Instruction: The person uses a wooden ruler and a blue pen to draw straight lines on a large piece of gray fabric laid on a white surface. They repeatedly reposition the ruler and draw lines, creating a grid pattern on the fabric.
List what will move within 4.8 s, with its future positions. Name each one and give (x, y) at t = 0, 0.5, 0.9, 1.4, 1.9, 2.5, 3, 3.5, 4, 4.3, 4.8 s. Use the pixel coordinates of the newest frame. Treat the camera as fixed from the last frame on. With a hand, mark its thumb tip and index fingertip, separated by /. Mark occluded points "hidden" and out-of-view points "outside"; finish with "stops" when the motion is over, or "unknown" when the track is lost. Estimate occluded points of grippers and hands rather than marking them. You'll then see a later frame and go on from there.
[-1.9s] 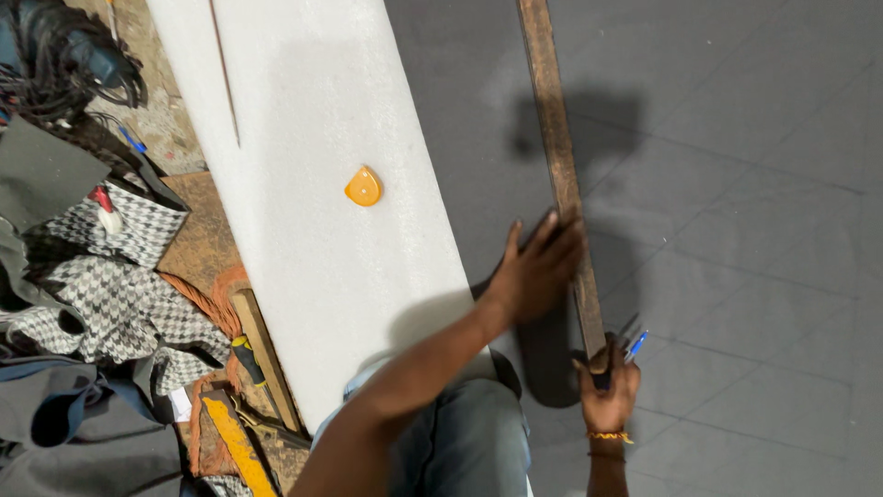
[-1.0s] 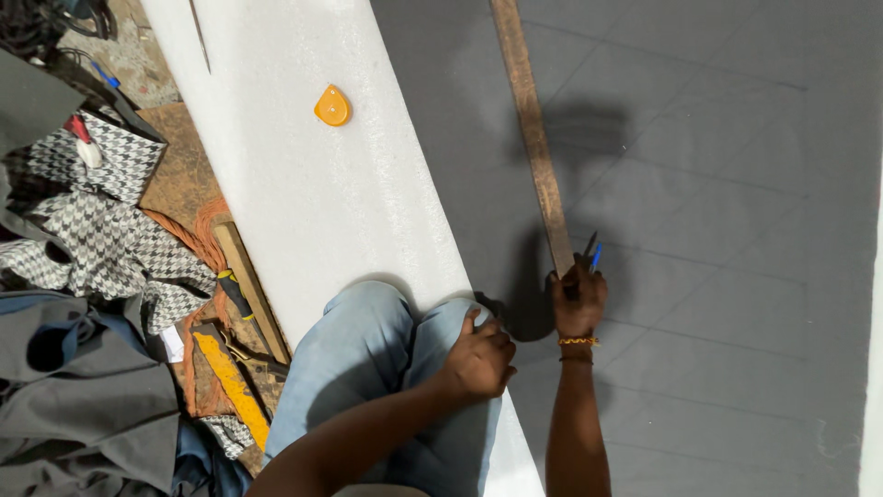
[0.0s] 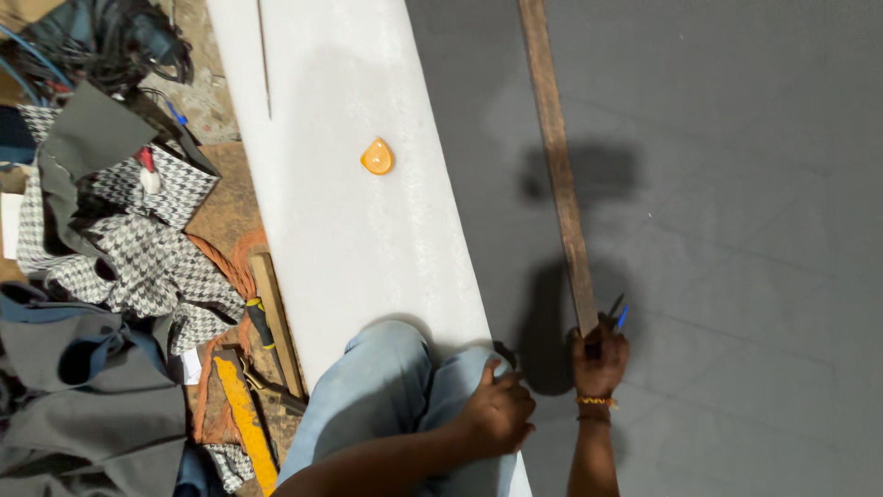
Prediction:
wooden ruler: (552, 124) (558, 119) (558, 114) (551, 76) (551, 83) (551, 81) (551, 87) (544, 81) (526, 102) (506, 123) (514, 132)
blue pen: (620, 326) (621, 331) (625, 342) (600, 88) (512, 18) outside outside outside (608, 176) (579, 268) (562, 242)
left hand: (528, 434)/(524, 414) (546, 245)/(544, 218) (570, 147)/(562, 85) (570, 151)/(566, 100) (567, 148)/(566, 100) (567, 159)/(565, 116) (566, 163)/(563, 118) (563, 152)/(560, 107) (546, 160)/(542, 120) (539, 162)/(533, 116) (530, 147)/(522, 97)
right hand: (576, 333)/(600, 317) (578, 340)/(602, 320) (580, 351)/(603, 339) (587, 97)/(587, 79) (510, 18)/(527, 28) outside outside outside (569, 185)/(576, 162) (525, 262)/(560, 254) (526, 240)/(552, 232)

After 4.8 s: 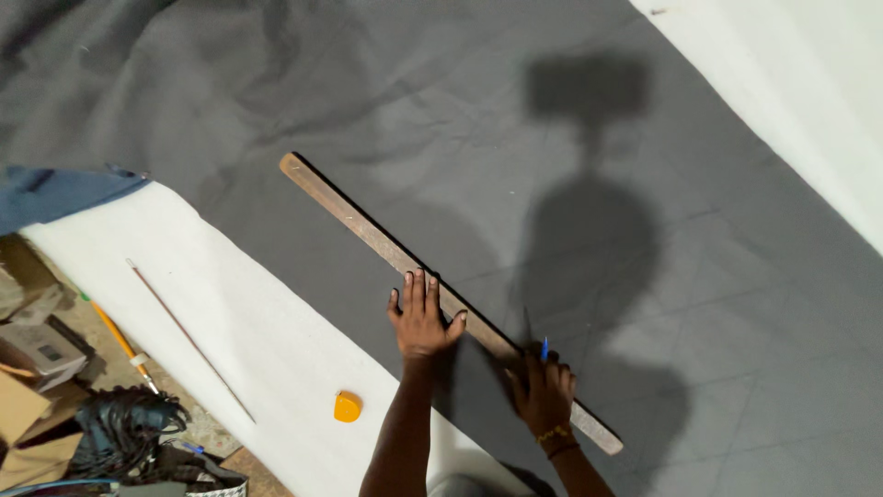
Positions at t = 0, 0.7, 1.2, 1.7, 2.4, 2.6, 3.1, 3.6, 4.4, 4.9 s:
wooden ruler: (444, 298) (532, 210) (557, 285) (609, 206) (624, 234) (630, 235) (634, 220) (618, 223) (634, 181) (648, 176)
blue pen: (544, 356) (608, 241) (639, 322) (690, 234) (721, 295) (726, 300) (742, 274) (751, 299) (764, 255) (772, 247)
left hand: (463, 308)/(430, 277) (412, 303)/(370, 277) (410, 304)/(369, 279) (520, 258)/(494, 219) (512, 272)/(487, 232) (510, 277)/(483, 238) (503, 278)/(476, 244) (490, 285)/(465, 247) (496, 284)/(474, 245) (501, 274)/(481, 236)
right hand: (512, 373)/(530, 352) (577, 265)/(598, 238) (617, 336)/(627, 317) (662, 261)/(676, 239) (685, 300)/(703, 286) (699, 308)/(709, 297) (700, 289)/(721, 277) (703, 292)/(735, 280) (719, 265)/(735, 253) (733, 274)/(746, 256)

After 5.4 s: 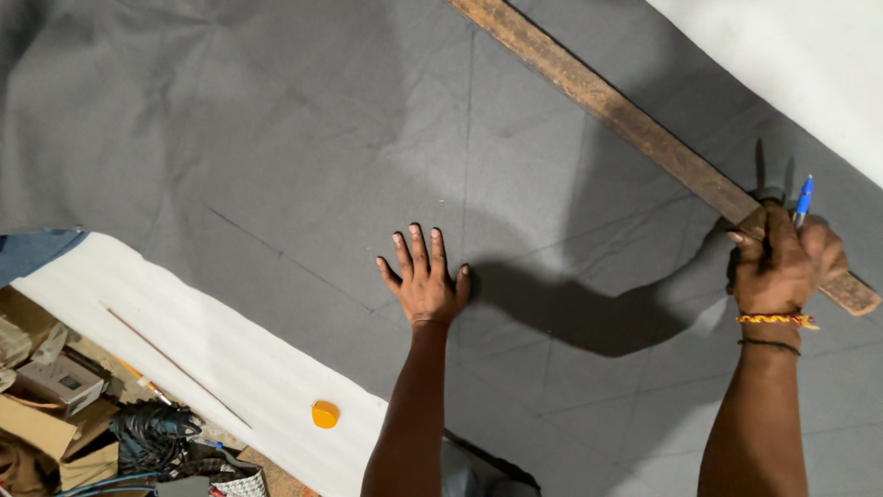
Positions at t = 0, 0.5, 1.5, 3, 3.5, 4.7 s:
wooden ruler: (648, 138) (662, 144) (657, 144) (622, 110) outside outside
blue pen: (800, 211) (814, 208) (808, 209) (808, 243) outside outside
left hand: (463, 267)/(434, 230) (458, 269)/(429, 231) (459, 267)/(428, 229) (473, 268)/(445, 230) (487, 269)/(464, 235) (493, 269)/(481, 241)
right hand: (741, 249)/(765, 226) (751, 251)/(776, 223) (748, 249)/(767, 230) (759, 228)/(803, 191) outside outside

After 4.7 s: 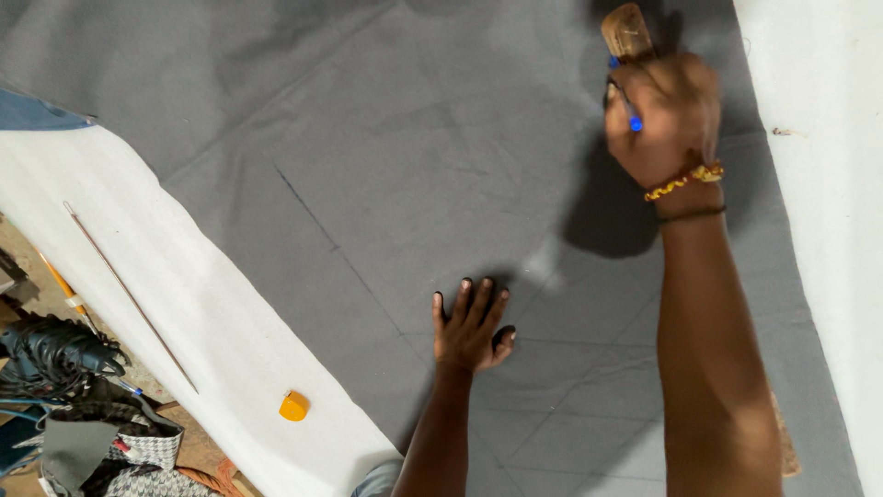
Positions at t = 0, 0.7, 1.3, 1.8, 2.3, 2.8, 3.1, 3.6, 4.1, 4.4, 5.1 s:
wooden ruler: (632, 48) (632, 48) (632, 48) (676, 247) (705, 378) (679, 392) (630, 383) (601, 337) (656, 310) (671, 305) (648, 326)
blue pen: (625, 97) (625, 94) (783, 300) (733, 411) (703, 478) (616, 468) (562, 431) (544, 397) (538, 403) (532, 403) (521, 409)
left hand: (510, 328)/(503, 293) (510, 328)/(502, 291) (509, 328)/(501, 291) (505, 327)/(497, 285) (506, 320)/(496, 278) (507, 314)/(500, 270) (440, 336)/(432, 296) (332, 171)/(267, 80) (328, 200)/(263, 99) (313, 202)/(243, 98) (293, 198)/(210, 84)
right hand: (624, 103)/(620, 85) (628, 106)/(620, 89) (749, 293)/(749, 277) unknown

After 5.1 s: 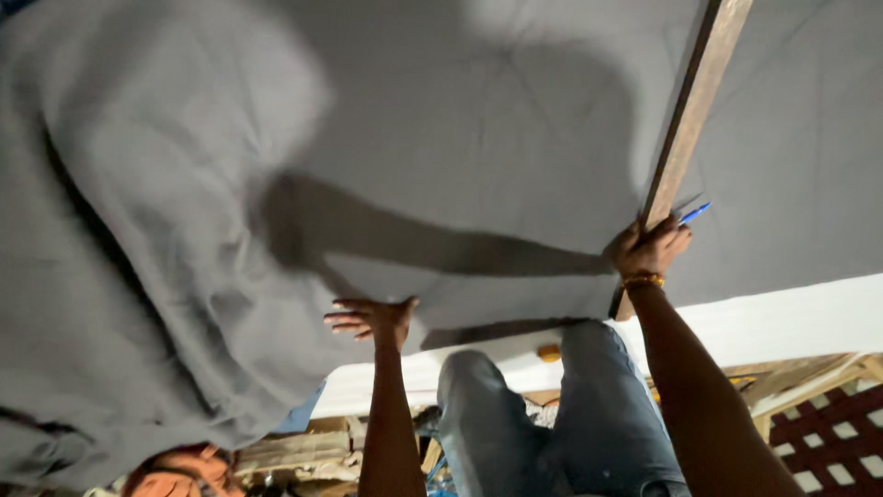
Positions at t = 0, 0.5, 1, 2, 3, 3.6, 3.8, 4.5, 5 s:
wooden ruler: (697, 110) (688, 71) (687, 81) (695, 85) (662, 173) stops
blue pen: (687, 218) (675, 218) (676, 210) (684, 236) (564, 327) (427, 304) (401, 301) (510, 2) outside
yellow-orange tape measure: (549, 353) (549, 353) (549, 353) (549, 353) (552, 339) (403, 332) (372, 339) (242, 132) (261, 99)
left hand: (414, 286)/(324, 304) (415, 284)/(318, 297) (412, 282)/(321, 293) (415, 128)/(376, 40) (496, 335)/(498, 299) (397, 327)/(401, 302) (380, 339)/(380, 308) (277, 64)/(254, 50) (286, 58)/(272, 55)
right hand: (633, 215)/(681, 199) (624, 220)/(663, 203) (624, 211)/(661, 199) (628, 241)/(654, 233) (540, 333)/(555, 314) (402, 334)/(403, 316) (386, 326)/(385, 309) (467, 7)/(476, 1) (497, 8)/(502, 8)

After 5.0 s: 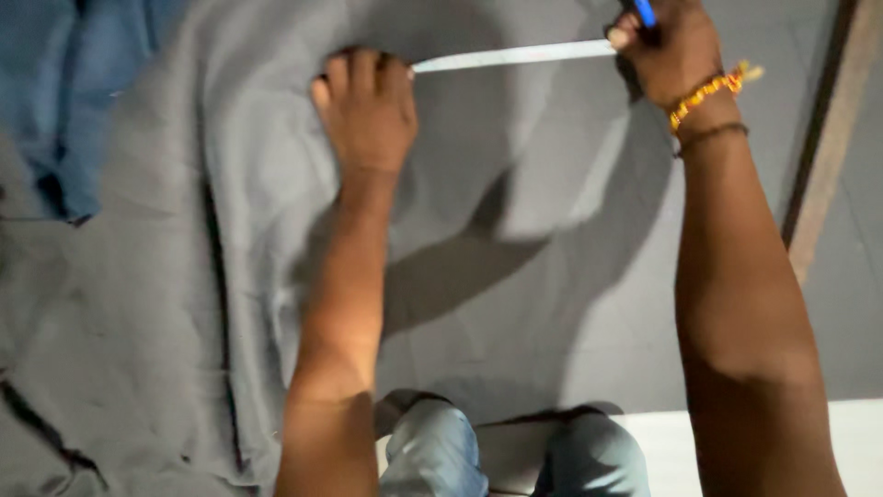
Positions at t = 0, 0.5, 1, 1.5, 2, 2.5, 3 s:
wooden ruler: (832, 138) (832, 138) (832, 138) (832, 138) (832, 138) (832, 138) (840, 113)
blue pen: (646, 14) outside (583, 109) (509, 104) (503, 103) (742, 188) (828, 210)
left hand: (414, 57)/(403, 52) (418, 72)/(406, 68) (420, 76)/(405, 72) (412, 65)/(399, 67) (413, 73)/(400, 75) (404, 67)/(392, 60) (421, 68)/(382, 39)
right hand: (615, 32)/(621, 31) (675, 35)/outside (552, 112)/(548, 103) (482, 80)/(486, 71) (480, 84)/(482, 80) (721, 165)/(745, 156) (781, 206)/(812, 212)

